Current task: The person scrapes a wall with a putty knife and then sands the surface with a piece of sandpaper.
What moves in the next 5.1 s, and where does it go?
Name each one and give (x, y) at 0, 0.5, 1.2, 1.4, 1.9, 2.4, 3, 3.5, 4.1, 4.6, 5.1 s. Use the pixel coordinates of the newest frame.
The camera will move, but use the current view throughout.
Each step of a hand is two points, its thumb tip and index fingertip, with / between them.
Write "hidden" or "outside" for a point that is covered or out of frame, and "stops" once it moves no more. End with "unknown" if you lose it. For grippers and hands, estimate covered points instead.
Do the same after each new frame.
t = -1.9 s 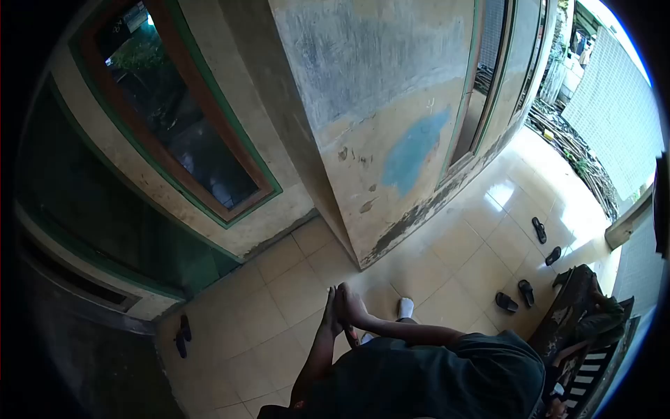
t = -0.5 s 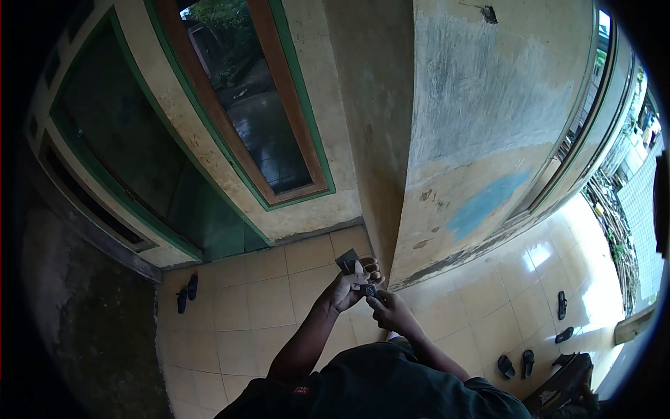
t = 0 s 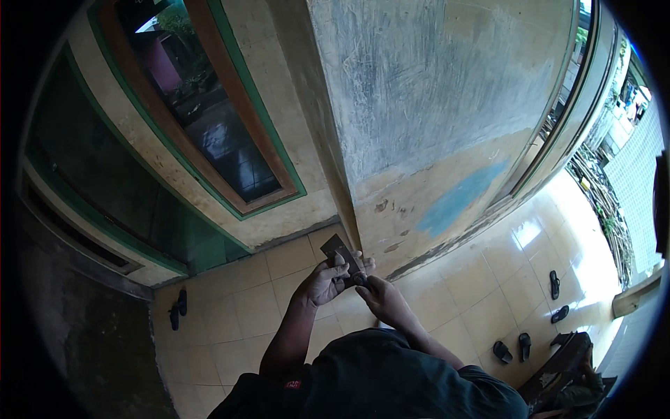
metal putty knife with black and red handle: (344, 258) (369, 242) (353, 226) (352, 218) (355, 220) (353, 221) (352, 217) (352, 211) (354, 216) (353, 209) (349, 214)
folded piece of sandpaper: (335, 261) (327, 250) (337, 251) (340, 247) (341, 246) (342, 247) (340, 242) stops
left hand: (347, 265)/(348, 260) (345, 243)/(347, 226) (355, 226)/(361, 239) (355, 222)/(362, 231) (352, 218)/(361, 235) (351, 221)/(361, 239) (349, 217)/(359, 235) (349, 210)/(358, 229) (348, 213)/(358, 229) (341, 208)/(358, 222) (340, 209)/(355, 228)
right hand: (359, 289)/(368, 289) (386, 270)/(374, 265) (369, 260)/(368, 274) (370, 255)/(369, 272) (368, 256)/(369, 273) (371, 256)/(370, 274) (370, 253)/(371, 271) (368, 249)/(371, 269) (376, 257)/(367, 265) (374, 250)/(373, 270) (371, 253)/(372, 273)

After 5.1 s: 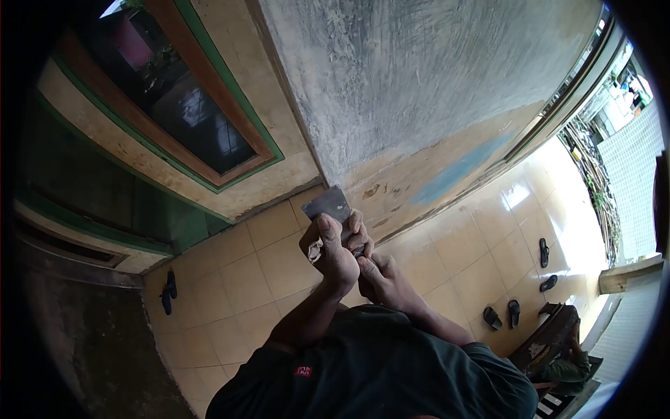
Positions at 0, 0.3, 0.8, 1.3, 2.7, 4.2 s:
metal putty knife with black and red handle: (331, 211) (333, 207) (296, 218) (334, 199) (343, 210) (356, 201)
folded piece of sandpaper: (315, 250) (315, 248) (275, 262) (306, 236) (330, 244) (344, 238)
left hand: (317, 213)/(339, 231) (319, 209)/(339, 225) (280, 230)/(310, 235) (322, 203)/(336, 231) (336, 213)/(350, 232) (349, 208)/(364, 226)
right hand: (361, 257)/(363, 279) (360, 256)/(364, 279) (335, 269)/(342, 282) (345, 263)/(341, 272) (364, 258)/(365, 276) (387, 251)/(389, 265)

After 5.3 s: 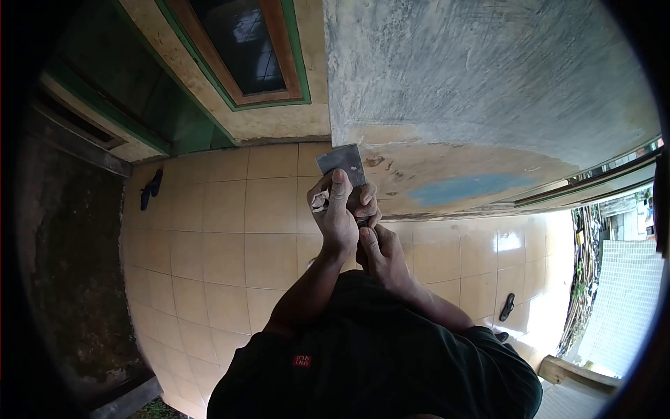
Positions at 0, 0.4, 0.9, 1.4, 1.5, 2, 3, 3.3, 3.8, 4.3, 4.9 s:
metal putty knife with black and red handle: (347, 171) (344, 170) (344, 159) (342, 164) (341, 161) (342, 164) (338, 161) (341, 162) (343, 150) (341, 159) (340, 153)
folded piece of sandpaper: (319, 202) (319, 201) (315, 192) (316, 196) (315, 194) (319, 197) (314, 197) (316, 195) (315, 189) (317, 194) (314, 187)
left hand: (334, 167)/(349, 189) (335, 165)/(349, 188) (334, 159)/(348, 185) (329, 163)/(351, 185) (331, 163)/(349, 185) (335, 157)/(353, 183) (333, 156)/(346, 183) (333, 156)/(350, 183) (338, 150)/(351, 178) (334, 157)/(346, 185) (335, 157)/(346, 185)
right hand: (363, 227)/(362, 245) (357, 227)/(355, 241) (355, 226)/(348, 241) (356, 229)/(348, 240) (354, 230)/(347, 241) (359, 225)/(351, 243) (359, 223)/(360, 255) (361, 223)/(360, 255) (359, 224)/(359, 255) (355, 224)/(355, 255) (357, 219)/(352, 248)

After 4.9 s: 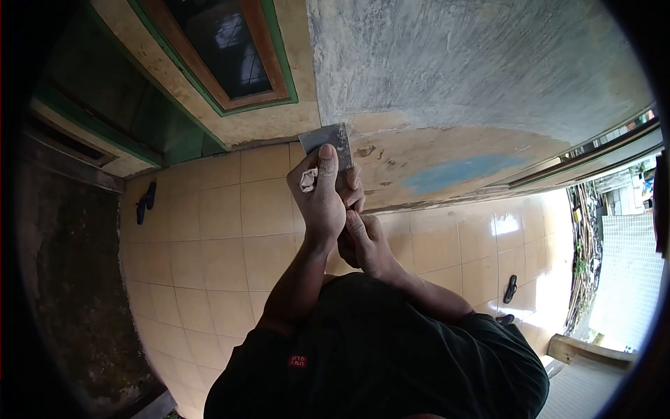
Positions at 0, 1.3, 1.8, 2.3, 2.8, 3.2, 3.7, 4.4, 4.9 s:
metal putty knife with black and red handle: (331, 145) (339, 156) (338, 158) (327, 159) (333, 151) (334, 154) (338, 150) (344, 143) (344, 140)
folded piece of sandpaper: (308, 180) (320, 186) (320, 188) (310, 191) (316, 184) (316, 186) (321, 182) (329, 177) (329, 174)
left hand: (326, 149)/(339, 175) (335, 158)/(344, 182) (335, 161)/(343, 184) (325, 161)/(336, 182) (332, 155)/(342, 176) (336, 151)/(347, 175) (339, 150)/(345, 176) (349, 137)/(357, 167) (351, 134)/(359, 165)

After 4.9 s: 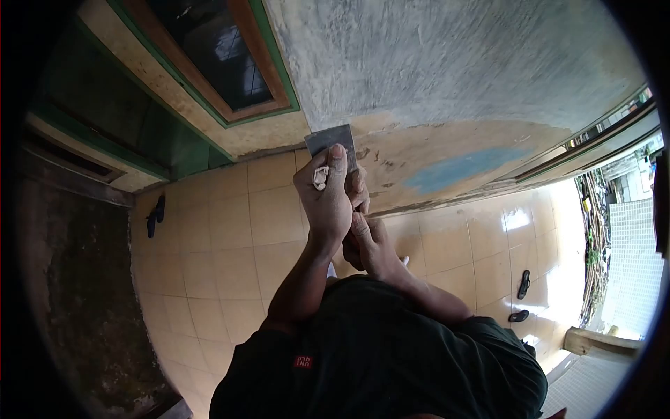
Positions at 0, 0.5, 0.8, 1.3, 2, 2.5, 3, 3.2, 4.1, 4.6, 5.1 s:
metal putty knife with black and red handle: (335, 144) (331, 149) (331, 146) (324, 150) (330, 224) (363, 247) (404, 220) (407, 218) (296, 200) (318, 145) (326, 150)
folded piece of sandpaper: (320, 178) (317, 183) (316, 180) (309, 183) (266, 218) (298, 201) (312, 187) (314, 223) hidden hidden hidden
left hand: (339, 137)/(349, 167) (336, 138)/(346, 168) (331, 140)/(342, 169) (323, 147)/(334, 175) (275, 205)/(276, 227) (294, 198)/(300, 209) (291, 180)/(302, 168) (298, 213)/(299, 196) (286, 274)/(294, 234) (286, 254)/(291, 253) (303, 251)/(297, 257)
right hand: (353, 210)/(350, 238) (351, 206)/(348, 234) (346, 210)/(338, 229) (336, 216)/(334, 242) (340, 247)/(355, 249) (368, 271)/(379, 277) (420, 250)/(418, 253) (429, 245)/(414, 248) (279, 243)/(272, 219) (249, 224)/(275, 205) (266, 186)/(302, 203)

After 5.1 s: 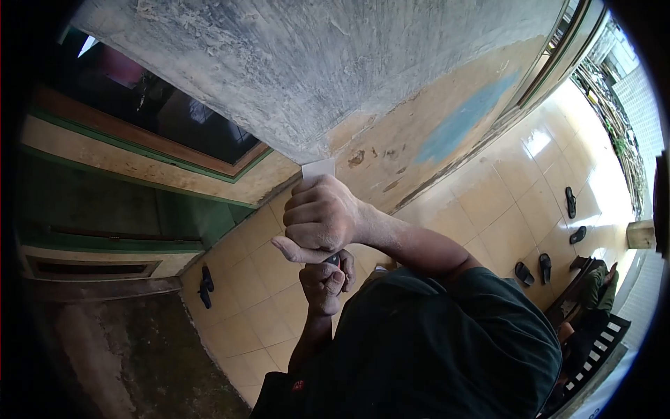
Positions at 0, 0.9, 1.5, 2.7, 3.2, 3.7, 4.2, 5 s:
metal putty knife with black and red handle: (319, 173) (321, 200) (315, 198) (318, 192) (328, 178) (330, 173) (323, 181) (335, 165)
left hand: (341, 274)/(339, 280) (337, 267)/(338, 275) (340, 261)/(342, 273) (348, 259)/(340, 281) (354, 254)/(351, 273) (358, 251)/(355, 271) (350, 255)/(343, 279) (353, 252)/(350, 270)
right hand: (277, 233)/(317, 234) (330, 191)/(308, 199) (321, 188)/(313, 208) (319, 186)/(313, 203) (315, 188)/(312, 181) (321, 187)/(315, 182) (315, 184)/(315, 187) (325, 180)/(319, 188)

